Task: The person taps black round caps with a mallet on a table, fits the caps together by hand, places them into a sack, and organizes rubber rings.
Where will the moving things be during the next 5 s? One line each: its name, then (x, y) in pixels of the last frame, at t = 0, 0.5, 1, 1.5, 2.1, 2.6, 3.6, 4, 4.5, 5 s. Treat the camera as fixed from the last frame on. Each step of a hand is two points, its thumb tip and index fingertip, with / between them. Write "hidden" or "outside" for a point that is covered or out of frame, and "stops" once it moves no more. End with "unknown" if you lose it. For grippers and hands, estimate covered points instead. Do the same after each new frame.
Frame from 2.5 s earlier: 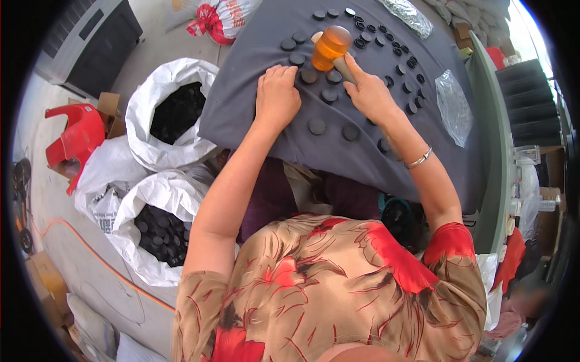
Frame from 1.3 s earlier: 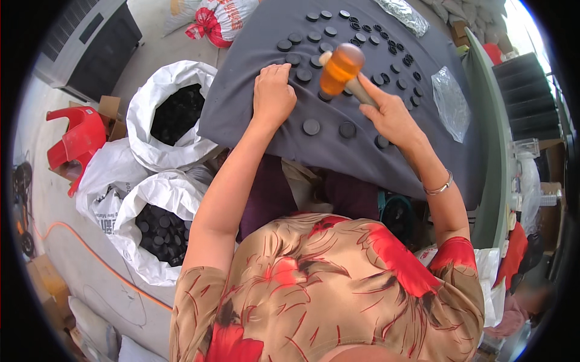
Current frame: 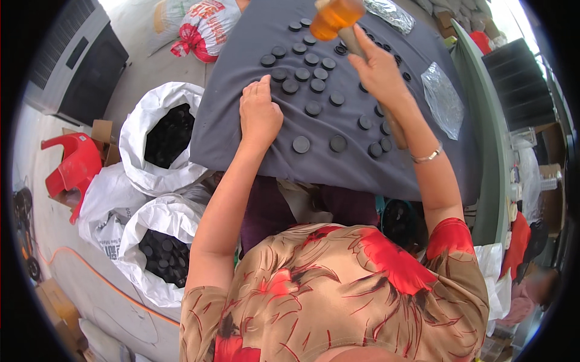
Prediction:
orange-headed mallet with wooden handle: (343, 25) (328, 50) (291, 26) (306, 68) (440, 143) (445, 150) stops
stack of black round caps: hidden hidden hidden hidden hidden (332, 136) (350, 113) (335, 135) (312, 159) (205, 230)
stack of black round caps: hidden hidden hidden hidden hidden (378, 137) (389, 123) (389, 131) (373, 148) (265, 203)
left hand: (266, 101)/(266, 77) (268, 102)/(268, 80) (263, 103)/(263, 78) (260, 99)/(260, 76) (307, 141)/(296, 123) (337, 146)/(335, 133) (356, 119)/(349, 106) (345, 121)/(344, 117) (314, 146)/(320, 139) (195, 227)/(196, 209)
right hand: (346, 62)/(351, 33) (337, 69)/(337, 41) (303, 54)/(298, 26) (325, 101)/(321, 68) (430, 161)/(439, 141) (376, 143)/(375, 131) (382, 129)/(384, 113) (394, 130)/(387, 118) (367, 155)/(363, 139) (265, 211)/(247, 200)

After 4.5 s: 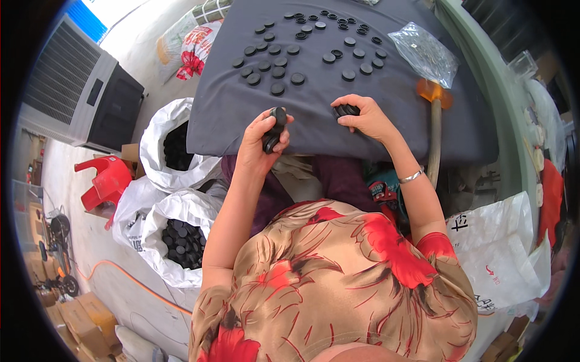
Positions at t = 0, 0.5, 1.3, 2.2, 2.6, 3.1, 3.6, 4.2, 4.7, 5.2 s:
stack of black round caps: (274, 129) (205, 210) hidden hidden hidden hidden hidden hidden hidden hidden
stack of black round caps: (347, 111) (236, 172) hidden hidden hidden hidden hidden hidden hidden hidden
stack of black round caps: hidden hidden hidden (251, 73) (264, 68) (244, 88) (185, 202) (179, 248) (190, 243) (190, 242)
stack of black round caps: hidden hidden hidden (276, 74) (276, 64) (277, 71) (202, 186) (188, 236) hidden hidden
left hand: (270, 116)/(279, 111) (194, 207)/(197, 194) (197, 137)/(186, 123) (252, 78)/(246, 71) (269, 75)/(263, 66) (249, 92)/(245, 75) (189, 201)/(182, 189) (184, 242)/(175, 240) (197, 242)/(176, 228) (191, 234)/(191, 231)
right hand: (342, 120)/(335, 106) (235, 178)/(223, 173) (293, 86)/(293, 74) (275, 83)/(275, 73) (280, 68)/(278, 61) (272, 79)/(262, 68) (204, 192)/(194, 190) (190, 239)/(178, 223) (194, 233)/(177, 240) (187, 232)/(192, 241)

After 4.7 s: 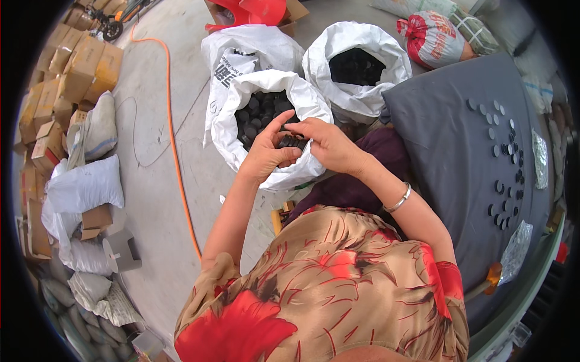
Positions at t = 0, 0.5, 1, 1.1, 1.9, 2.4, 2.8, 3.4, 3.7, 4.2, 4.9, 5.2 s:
orange-headed mallet with wooden handle: (490, 281) (490, 281) (490, 281) (490, 281) (490, 281) (488, 281) (501, 217) (465, 116) (459, 123) (500, 270) (497, 276) (497, 276)
stack of black round caps: (290, 143) (286, 139) (276, 133) hidden hidden hidden hidden hidden hidden hidden hidden hidden
black round cap: hidden hidden (293, 132) (287, 137) (435, 118) (435, 118) (435, 118) (435, 118) (436, 116) (437, 113) hidden hidden
stack of black round caps: hidden hidden hidden hidden hidden hidden hidden hidden hidden hidden (485, 204) (494, 181)
left hand: (301, 153)/(292, 115) (299, 138)/(296, 132) (272, 120)/(287, 128) (275, 123)/(294, 128) (264, 125)/(260, 120) (353, 94)/(356, 80) (406, 87)/(401, 76) (402, 88)/(402, 78) (403, 88)/(403, 78) (436, 116)/(438, 104) (469, 103)/(469, 92) (470, 109)/(473, 101)
right hand: (307, 143)/(287, 128) (297, 130)/(287, 139) (290, 143)/(288, 130) (287, 149)/(285, 130) (433, 130)/(449, 120) (474, 282)/(479, 286) (478, 237)/(487, 226) (462, 154)/(471, 125) (453, 163)/(466, 134) (486, 272)/(494, 269) (482, 202)/(488, 201) (494, 182)/(499, 180)

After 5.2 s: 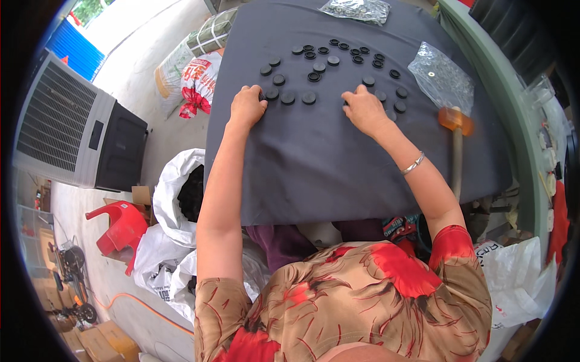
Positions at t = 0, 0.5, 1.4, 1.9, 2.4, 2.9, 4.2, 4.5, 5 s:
stack of black round caps: (262, 95) (277, 90) (224, 206) hidden hidden hidden hidden hidden hidden
stack of black round caps: (347, 102) (308, 97) (251, 195) hidden hidden hidden hidden hidden hidden
stack of black round caps: hidden hidden hidden hidden hidden hidden (279, 79) (261, 67) (265, 77)
stack of black round caps: hidden hidden hidden hidden (390, 114) (398, 101) (376, 93) stops
left hand: (264, 102)/(258, 93) (273, 96)/(276, 87) (239, 209)/(223, 192) (200, 285)/(192, 284) (235, 218)/(222, 203) (249, 199)/(244, 185) (282, 81)/(273, 75) (268, 69)/(259, 65) (275, 85)/(273, 70)
right hand: (348, 104)/(349, 95) (309, 102)/(310, 93) (248, 192)/(235, 191) (220, 270)/(216, 257) (378, 119)/(382, 105) (393, 104)/(399, 96) (379, 98)/(376, 92) stops

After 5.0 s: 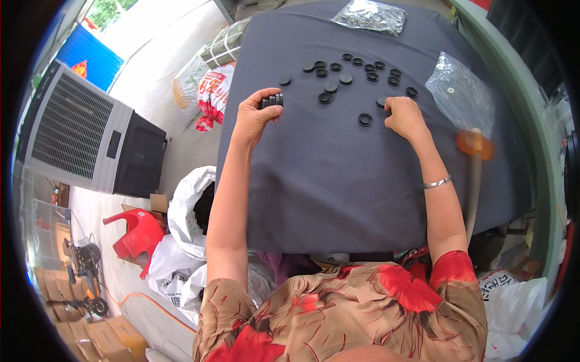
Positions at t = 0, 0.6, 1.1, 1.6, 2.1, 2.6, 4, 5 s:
orange-headed mallet with wooden handle: (475, 151) (475, 151) (475, 151) (478, 148) (297, 159) (283, 166) (452, 139) (452, 139)
stack of black round caps: (271, 101) (278, 181) (303, 229) (289, 248) (267, 260) (264, 260) (279, 256) hidden
stack of black round caps: (388, 111) (391, 129) (306, 236) hidden hidden hidden hidden hidden
black round cap: hidden (289, 183) (285, 192) (285, 192) (285, 192) (285, 192) (280, 236) hidden
left hand: (282, 109)/(279, 93) (286, 190)/(284, 173) (293, 211)/(311, 206) (271, 231)/(289, 226) (248, 248)/(262, 238) (245, 249)/(258, 239) (260, 243)/(278, 231) (198, 281)/(187, 277)
right hand: (392, 118)/(389, 112) (390, 139)/(388, 128) (302, 239)/(294, 226) (470, 170)/(481, 164) (347, 198)/(319, 164) (332, 201)/(295, 178) (289, 238)/(276, 226) (362, 142)/(367, 124)

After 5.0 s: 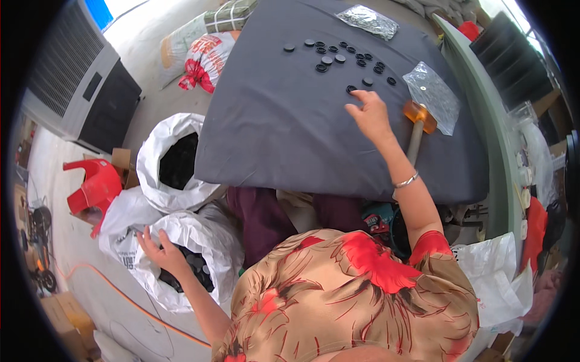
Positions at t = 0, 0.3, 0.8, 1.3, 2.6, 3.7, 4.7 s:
stack of black round caps: hidden (367, 104) (352, 62) (334, 57) (178, 235) hidden hidden
left hand: (159, 231)/(147, 227) (210, 171)/(199, 156) (238, 157)/(228, 145) (238, 159)/(230, 147) (247, 146)/(238, 139) (240, 160)/(233, 148) (244, 147)/(237, 140)
right hand: (347, 105)/(352, 92) (361, 108)/(366, 98) (353, 63)/(350, 58) (334, 62)/(332, 56) (183, 246)/(164, 237) (297, 44)/(295, 41) (183, 237)/(167, 227)

